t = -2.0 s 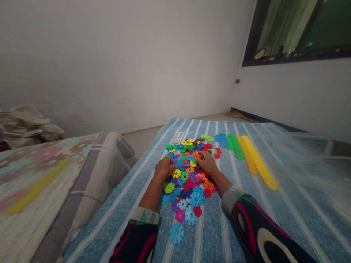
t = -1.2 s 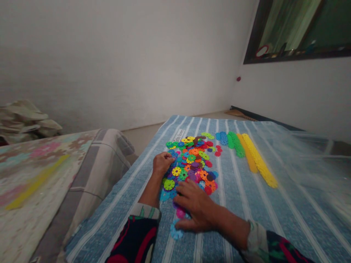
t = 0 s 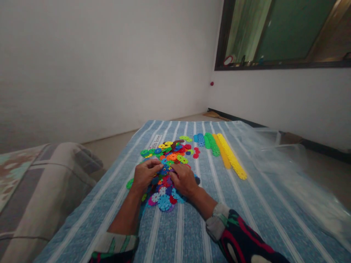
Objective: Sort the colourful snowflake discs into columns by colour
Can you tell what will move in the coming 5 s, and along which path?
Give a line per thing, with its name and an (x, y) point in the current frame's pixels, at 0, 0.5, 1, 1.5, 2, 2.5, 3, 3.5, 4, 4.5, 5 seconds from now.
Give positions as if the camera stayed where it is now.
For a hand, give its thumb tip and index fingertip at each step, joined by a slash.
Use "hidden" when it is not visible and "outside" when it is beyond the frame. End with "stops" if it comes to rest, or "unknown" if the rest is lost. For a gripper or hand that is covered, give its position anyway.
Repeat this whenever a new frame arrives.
dark blue snowflake disc: (165, 169) (177, 174) (176, 173) (190, 152) (201, 145) hidden hidden hidden hidden hidden hidden
left hand: (164, 166)/(161, 165) (175, 169)/(171, 170) (174, 173)/(173, 174) (166, 167)/(166, 169) (159, 166)/(160, 169) (154, 166)/(155, 168) (146, 166)/(148, 169) (146, 167)/(149, 170) (152, 173)/(152, 175) (152, 177)/(151, 177) (148, 177)/(147, 176)
right hand: (170, 173)/(168, 171) (179, 169)/(174, 171) (179, 167)/(175, 168) (194, 151)/(190, 152) (204, 142)/(201, 143) (197, 146)/(199, 148) (188, 149)/(191, 152) (178, 163)/(179, 166) (175, 167)/(177, 171) (160, 174)/(164, 175) (155, 171)/(160, 170)

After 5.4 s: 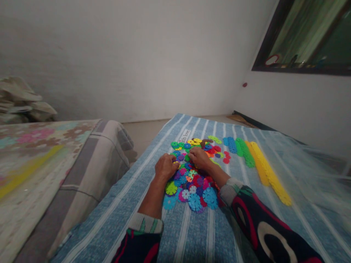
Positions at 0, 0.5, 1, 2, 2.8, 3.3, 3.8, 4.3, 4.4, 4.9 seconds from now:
green snowflake disc: (187, 157) (185, 157) (189, 158) (236, 144) (240, 149) hidden hidden hidden hidden hidden
small blue snowflake disc: hidden hidden hidden hidden hidden hidden (194, 148) (225, 139) stops
left hand: (178, 163)/(176, 162) (185, 160)/(183, 164) (187, 159)/(182, 163) (183, 158)/(181, 162) (184, 159)/(182, 162) (187, 159)/(185, 160) unknown
right hand: (189, 154)/(190, 159) (186, 158)/(186, 162) (192, 156)/(189, 158) (238, 142)/(235, 143) (242, 149)/(239, 149) (213, 151)/(211, 154) (198, 151)/(197, 152) (228, 139)/(226, 141) stops

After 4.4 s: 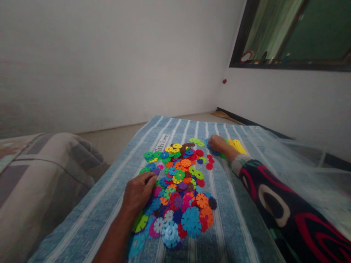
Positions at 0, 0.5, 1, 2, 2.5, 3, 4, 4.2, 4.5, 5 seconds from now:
small blue snowflake disc: hidden hidden hidden (207, 185) (211, 157) (207, 143) hidden hidden hidden hidden
small blue snowflake disc: hidden hidden hidden hidden hidden hidden hidden hidden (166, 180) (168, 171)
left hand: (157, 177)/(159, 178) (156, 177)/(158, 178) (157, 176)/(159, 178) (161, 178)/(163, 181) (149, 175)/(152, 176) (146, 176)/(149, 178) stops
right hand: (212, 143)/(211, 145) (212, 145)/(212, 145) (200, 168)/(199, 170) (214, 197)/(211, 195) (216, 159)/(215, 160) (213, 143)/(210, 144) (177, 168)/(177, 168) (172, 184)/(170, 183) (172, 182)/(171, 182) (172, 174)/(173, 177)

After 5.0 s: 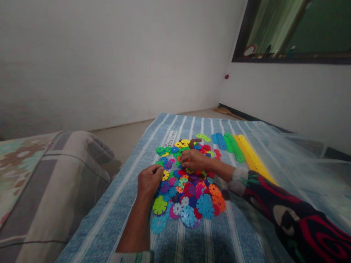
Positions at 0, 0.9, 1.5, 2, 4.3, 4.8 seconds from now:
small blue snowflake disc: (179, 163) (214, 138) (213, 139) (211, 139) hidden hidden
right hand: (183, 165)/(184, 168) (218, 139)/(216, 140) (217, 140)/(214, 139) (215, 142)/(212, 142) (251, 195)/(247, 198) (245, 195)/(239, 196)

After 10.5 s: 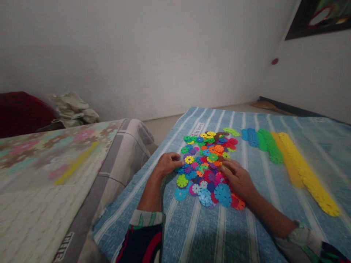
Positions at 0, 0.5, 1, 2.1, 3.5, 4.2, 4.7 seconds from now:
small blue snowflake disc: hidden hidden hidden (187, 171) (244, 135) (242, 137) (241, 139)
right hand: (223, 168)/(219, 165) (222, 168)/(219, 168) (222, 169)/(219, 168) (194, 175)/(195, 179) (245, 133)/(246, 137) (242, 134)/(241, 135) (190, 180)/(194, 179)

